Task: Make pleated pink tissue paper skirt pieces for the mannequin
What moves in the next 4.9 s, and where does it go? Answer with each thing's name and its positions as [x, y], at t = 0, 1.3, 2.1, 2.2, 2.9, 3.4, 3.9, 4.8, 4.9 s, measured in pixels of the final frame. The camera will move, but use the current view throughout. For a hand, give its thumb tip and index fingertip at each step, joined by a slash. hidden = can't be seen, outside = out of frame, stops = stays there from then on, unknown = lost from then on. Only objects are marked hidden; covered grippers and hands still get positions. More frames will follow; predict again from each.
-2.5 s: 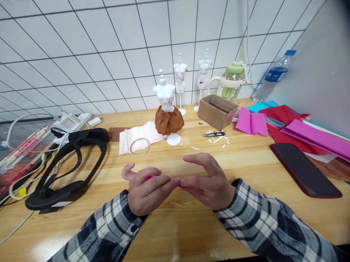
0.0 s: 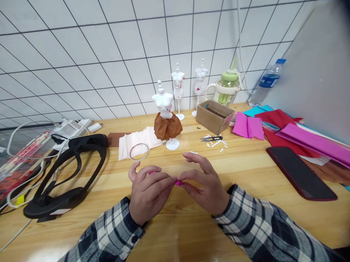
pleated magenta tissue paper piece: [178, 183] [174, 177] [178, 190] [177, 187] [184, 187] [170, 189] [168, 196] [179, 191] [176, 192]
left hand: [170, 181]/[176, 181] [171, 175]/[173, 174] [177, 177]/[183, 172] [178, 177]/[180, 174] [178, 177]/[178, 177] [172, 174]/[177, 172] [179, 181]/[185, 182] [177, 187]/[180, 183] [176, 186]/[179, 183]
right hand: [182, 182]/[180, 180] [187, 179]/[188, 158] [182, 176]/[184, 176] [183, 176]/[186, 176] [181, 175]/[183, 173] [184, 183]/[177, 164] [180, 183]/[180, 181] [183, 183]/[183, 182] [183, 183]/[183, 182]

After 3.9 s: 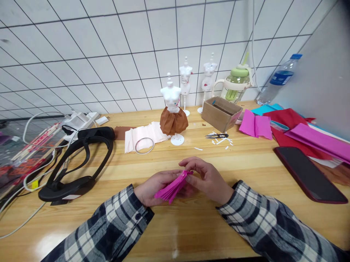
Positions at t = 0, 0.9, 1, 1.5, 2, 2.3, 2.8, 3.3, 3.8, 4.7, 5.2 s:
pleated magenta tissue paper piece: [173, 188] [183, 184] [180, 185] [181, 187] [180, 187] [181, 185] [181, 183] [178, 178] [180, 174] [180, 174] [192, 137]
white mini mannequin with brown skirt: [173, 112] [173, 112] [173, 112] [173, 112] [173, 112] [173, 112] [173, 112] [173, 112] [173, 112] [173, 112] [183, 117]
left hand: [184, 175]/[189, 176] [181, 180]/[184, 176] [181, 179]/[184, 176] [180, 179]/[184, 178] [180, 177]/[186, 177] [180, 178]/[186, 177] [179, 177]/[182, 177] [170, 171]/[172, 173] [173, 173]/[176, 173] [179, 176]/[180, 175] unknown
right hand: [184, 177]/[185, 174] [188, 176]/[188, 176] [188, 176]/[188, 176] [187, 177]/[188, 176] [188, 176]/[189, 176] [188, 176]/[189, 175] [187, 174]/[187, 174] [188, 176]/[183, 172] [187, 176]/[184, 167] [187, 174]/[187, 174] [199, 121]/[197, 123]

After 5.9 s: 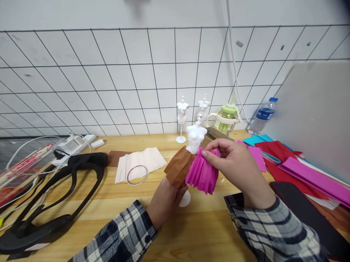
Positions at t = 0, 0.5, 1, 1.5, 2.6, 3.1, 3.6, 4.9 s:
pleated magenta tissue paper piece: [202, 173] [207, 181] [196, 176] [202, 178] [205, 173] [207, 175] [195, 168] [182, 174]
white mini mannequin with brown skirt: [189, 154] [193, 155] [194, 152] [192, 153] [193, 156] [196, 158] [190, 145] hidden
left hand: [188, 187]/[193, 172] [187, 186]/[193, 173] [188, 186]/[193, 170] [188, 187]/[193, 181] [190, 185]/[197, 162] [191, 185]/[195, 166] [182, 186]/[186, 189] unknown
right hand: [201, 153]/[204, 155] [206, 152]/[214, 155] [201, 149]/[207, 153] [204, 148]/[214, 156] [204, 152]/[205, 153] [201, 152]/[210, 155] [203, 152]/[207, 134] [199, 158]/[195, 158]

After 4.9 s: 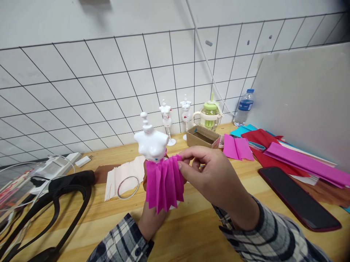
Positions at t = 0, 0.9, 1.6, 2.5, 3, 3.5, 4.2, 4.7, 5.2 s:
pleated magenta tissue paper piece: [164, 183] [177, 169] [174, 170] [177, 181] [150, 163] [151, 164] [158, 165] [165, 168] [164, 169]
white mini mannequin with brown skirt: hidden [170, 140] [172, 143] [173, 153] [135, 154] [137, 156] [144, 154] [153, 154] [155, 154]
right hand: [179, 163]/[175, 164] [181, 147]/[183, 149] [179, 149]/[182, 151] [181, 159]/[184, 146] [175, 163]/[178, 164] [162, 174]/[162, 175] [163, 180]/[168, 181] [163, 186]/[169, 181] [164, 187]/[171, 182]

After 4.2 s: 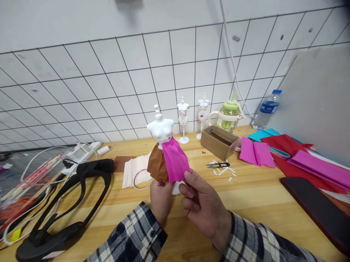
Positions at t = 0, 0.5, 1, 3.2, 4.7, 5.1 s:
pleated magenta tissue paper piece: [176, 160] [183, 163] [182, 164] [161, 159] [154, 150] [165, 150]
white mini mannequin with brown skirt: [161, 148] [170, 149] [172, 150] [150, 141] [143, 136] [157, 136]
left hand: [177, 176]/[175, 176] [180, 179]/[178, 173] [183, 181]/[180, 183] [178, 175]/[178, 176] [174, 172]/[175, 172] [177, 174]/[175, 176]
right hand: [185, 174]/[188, 176] [186, 180]/[189, 176] [188, 181]/[192, 177] [184, 171]/[186, 175] [195, 169]/[189, 163] [180, 177]/[178, 173]

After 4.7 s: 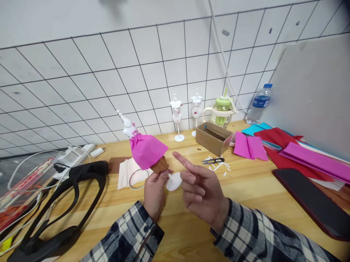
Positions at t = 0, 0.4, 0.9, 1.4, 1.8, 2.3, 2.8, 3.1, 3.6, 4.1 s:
pleated magenta tissue paper piece: [147, 150] [158, 148] [168, 151] [172, 155] [170, 155] [158, 150] [161, 153] [167, 152] [151, 148] [158, 152]
white mini mannequin with brown skirt: [135, 136] [149, 135] [161, 136] [168, 136] [163, 137] [150, 134] [153, 136] [162, 134] [146, 131] [153, 133]
left hand: [168, 170]/[170, 170] [170, 172]/[170, 174] [175, 177]/[173, 181] [178, 180]/[175, 185] [177, 179]/[174, 183] [171, 174]/[174, 179] [175, 177]/[177, 181] [179, 179]/[178, 185] [168, 172]/[173, 169] [172, 177]/[173, 181]
right hand: [186, 167]/[181, 160] [172, 175]/[171, 171] [176, 171]/[182, 179] [177, 177]/[180, 177] [176, 183]/[174, 183] [183, 177]/[177, 170] [183, 183]/[178, 175] [181, 195]/[173, 182] [180, 175]/[175, 165] [180, 176]/[180, 169]

